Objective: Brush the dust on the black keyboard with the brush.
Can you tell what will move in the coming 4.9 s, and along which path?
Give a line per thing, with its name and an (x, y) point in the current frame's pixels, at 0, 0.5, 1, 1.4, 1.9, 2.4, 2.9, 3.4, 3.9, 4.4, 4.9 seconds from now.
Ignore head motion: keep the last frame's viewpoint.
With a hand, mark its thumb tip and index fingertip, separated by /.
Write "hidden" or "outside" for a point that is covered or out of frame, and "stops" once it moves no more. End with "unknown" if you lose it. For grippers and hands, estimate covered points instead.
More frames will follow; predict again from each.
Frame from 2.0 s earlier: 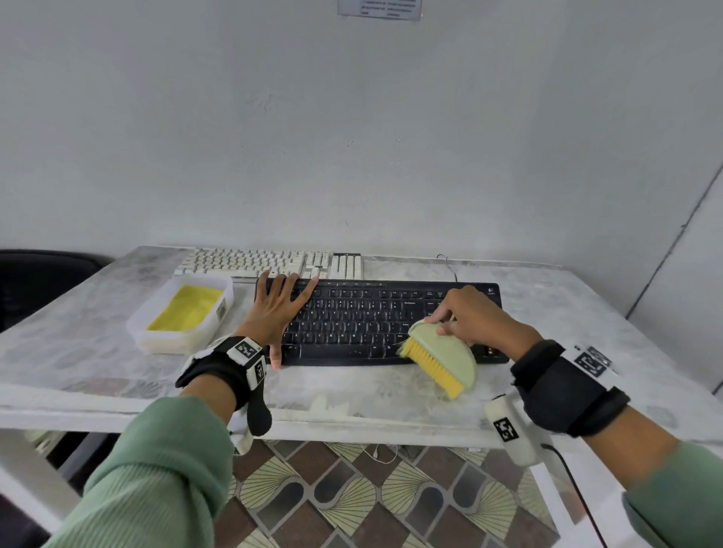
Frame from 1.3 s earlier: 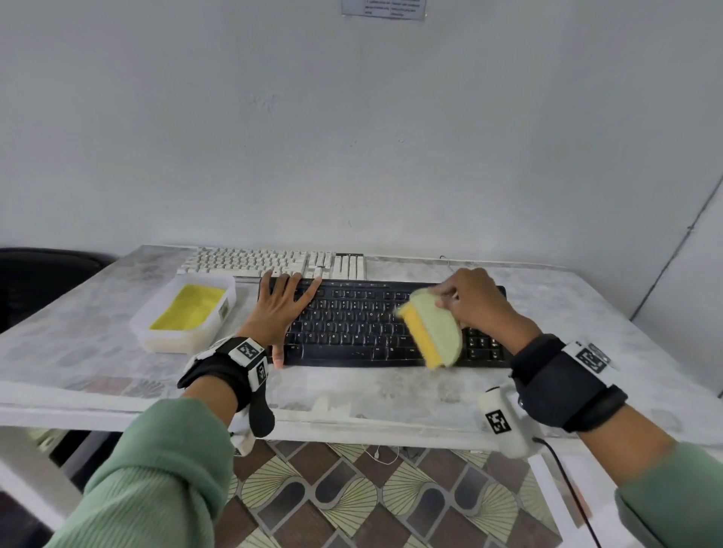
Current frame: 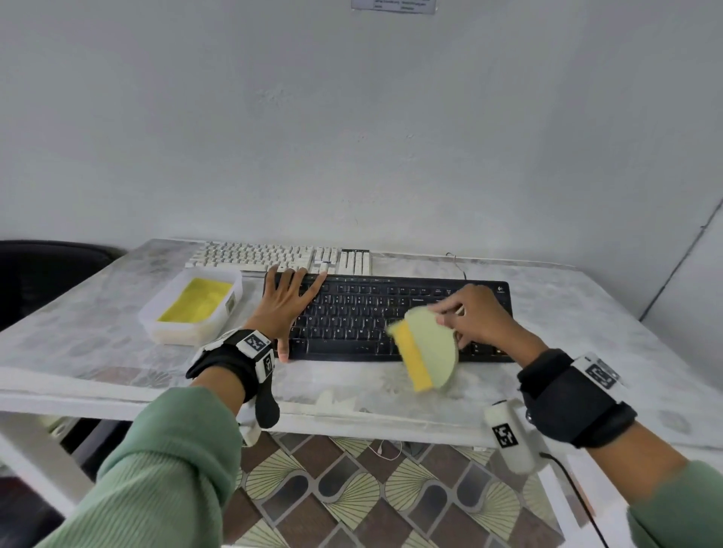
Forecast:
pale green hand brush with yellow bristles: (426, 348) (424, 334) (437, 359) (450, 358) (449, 349) (438, 346) (414, 313) (406, 331) (409, 344) (414, 343) (411, 351)
right hand: (438, 316)/(430, 305) (436, 315)/(428, 302) (437, 337)/(431, 333) (448, 335)/(442, 339) (446, 326)/(430, 320) (439, 319)/(428, 311) (424, 291)/(420, 280) (415, 307)/(414, 302) (418, 320)/(414, 305) (424, 316)/(413, 305) (411, 324)/(404, 311)

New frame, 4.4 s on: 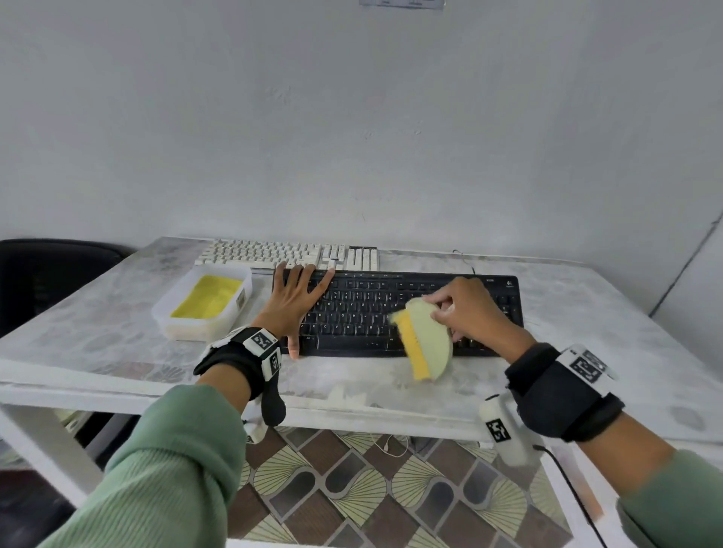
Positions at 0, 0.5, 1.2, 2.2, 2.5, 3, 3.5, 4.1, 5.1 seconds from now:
pale green hand brush with yellow bristles: (425, 339) (421, 347) (420, 340) (436, 350) (438, 350) (405, 317) (401, 327) (408, 318) (412, 321)
right hand: (435, 311)/(424, 301) (422, 319)/(414, 307) (421, 319)/(410, 304) (426, 331)/(412, 316) (431, 329)/(416, 312) (419, 297)/(416, 279) (416, 305)/(413, 294) (420, 302)/(423, 281) (426, 306)/(429, 284)

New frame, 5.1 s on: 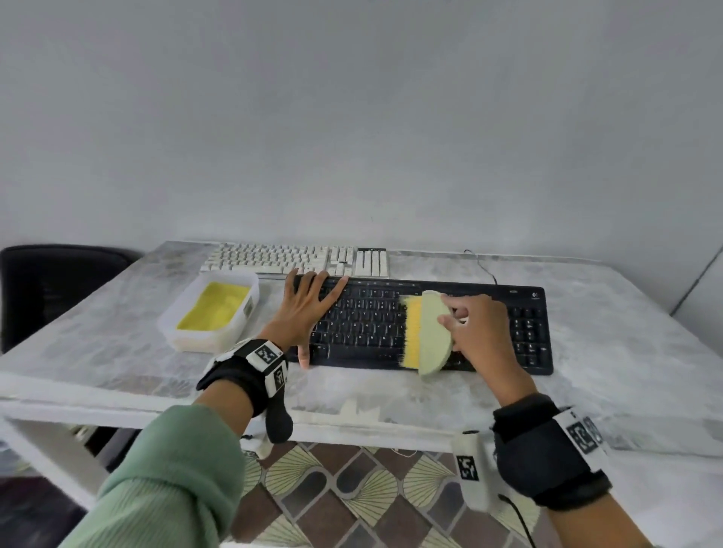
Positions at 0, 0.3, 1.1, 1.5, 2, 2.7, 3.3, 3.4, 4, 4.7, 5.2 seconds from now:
pale green hand brush with yellow bristles: (427, 332) (415, 346) (399, 335) (411, 364) (418, 349) (417, 347) (402, 299) (395, 318) (391, 328) (397, 356) (402, 365)
right hand: (441, 317)/(444, 293) (426, 333)/(429, 306) (409, 324)/(408, 297) (417, 347)/(406, 326) (418, 331)/(406, 310) (419, 332)/(404, 311) (418, 287)/(420, 256) (411, 303)/(409, 278) (408, 310)/(402, 291) (403, 333)/(397, 316) (404, 336)/(395, 321)

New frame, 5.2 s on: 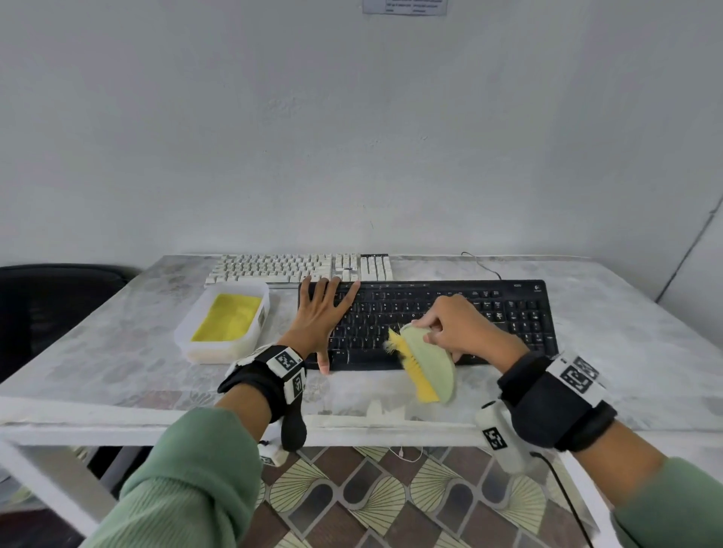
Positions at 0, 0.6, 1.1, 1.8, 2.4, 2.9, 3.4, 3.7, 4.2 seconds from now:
pale green hand brush with yellow bristles: (425, 363) (429, 349) (438, 359) (403, 328) (410, 355) (432, 350) (430, 347) (426, 351) (415, 305)
right hand: (426, 335)/(414, 321) (424, 336)/(409, 314) (436, 339)/(418, 320) (413, 306)/(405, 285) (408, 339)/(396, 324) (427, 331)/(406, 314) (423, 336)/(407, 321) (421, 333)/(403, 315) (421, 286)/(418, 264)

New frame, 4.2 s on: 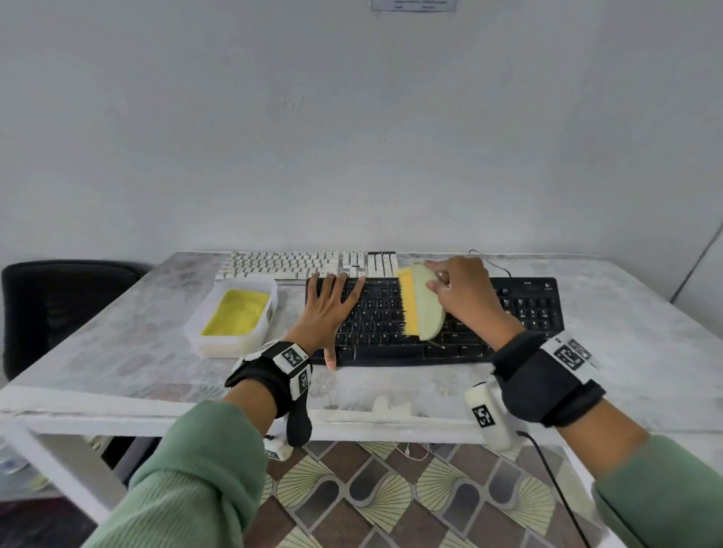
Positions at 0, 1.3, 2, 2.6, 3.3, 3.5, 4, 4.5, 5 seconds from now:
pale green hand brush with yellow bristles: (421, 302) (406, 306) (395, 355) (407, 348) (403, 349) (421, 352) (395, 347) (421, 350) (385, 358)
right hand: (428, 282)/(425, 260) (417, 283)/(415, 263) (401, 332)/(393, 317) (400, 335)/(383, 320) (394, 338)/(384, 327) (413, 331)/(406, 335) (387, 334)/(373, 316) (414, 322)/(398, 323) (394, 331)/(387, 316)

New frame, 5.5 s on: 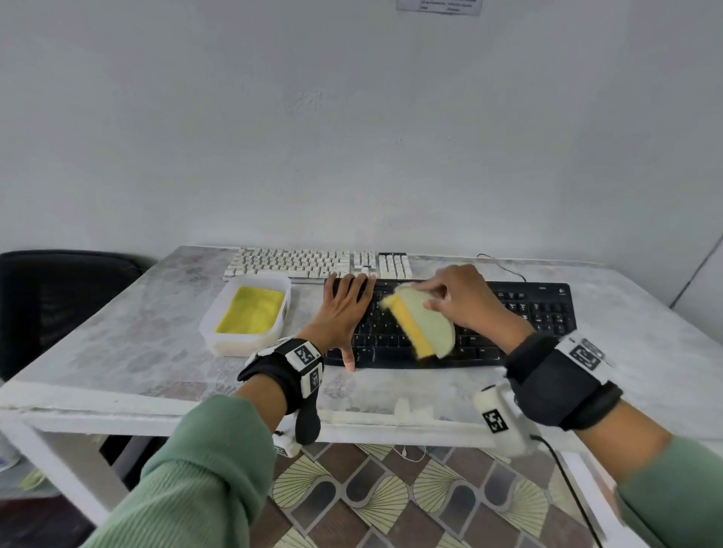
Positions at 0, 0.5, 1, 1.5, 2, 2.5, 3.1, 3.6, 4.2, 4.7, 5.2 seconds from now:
pale green hand brush with yellow bristles: (421, 322) (434, 328) (440, 327) (420, 314) (400, 373) (403, 348) (405, 367) (414, 324) (399, 319) (382, 318) (379, 302)
black keyboard: (450, 324) (446, 323) (449, 323) (448, 323) (453, 324) (451, 324) (449, 325) (447, 329) (431, 331) stops
left hand: (355, 371)/(368, 275) (356, 372)/(368, 276) (356, 372)/(367, 276) (356, 372)/(368, 276) (355, 371)/(370, 276) (354, 371)/(370, 277) (354, 371)/(370, 279) (355, 365)/(370, 289) (353, 360)/(363, 298) (328, 361)/(336, 301) (329, 361)/(335, 301)
right hand: (423, 304)/(414, 281) (429, 300)/(413, 292) (430, 296)/(412, 291) (420, 292)/(412, 275) (408, 347)/(394, 333) (402, 323)/(389, 311) (399, 334)/(383, 327) (419, 301)/(419, 283) (409, 290)/(401, 282) (381, 284)/(373, 284) (382, 267)/(374, 270)

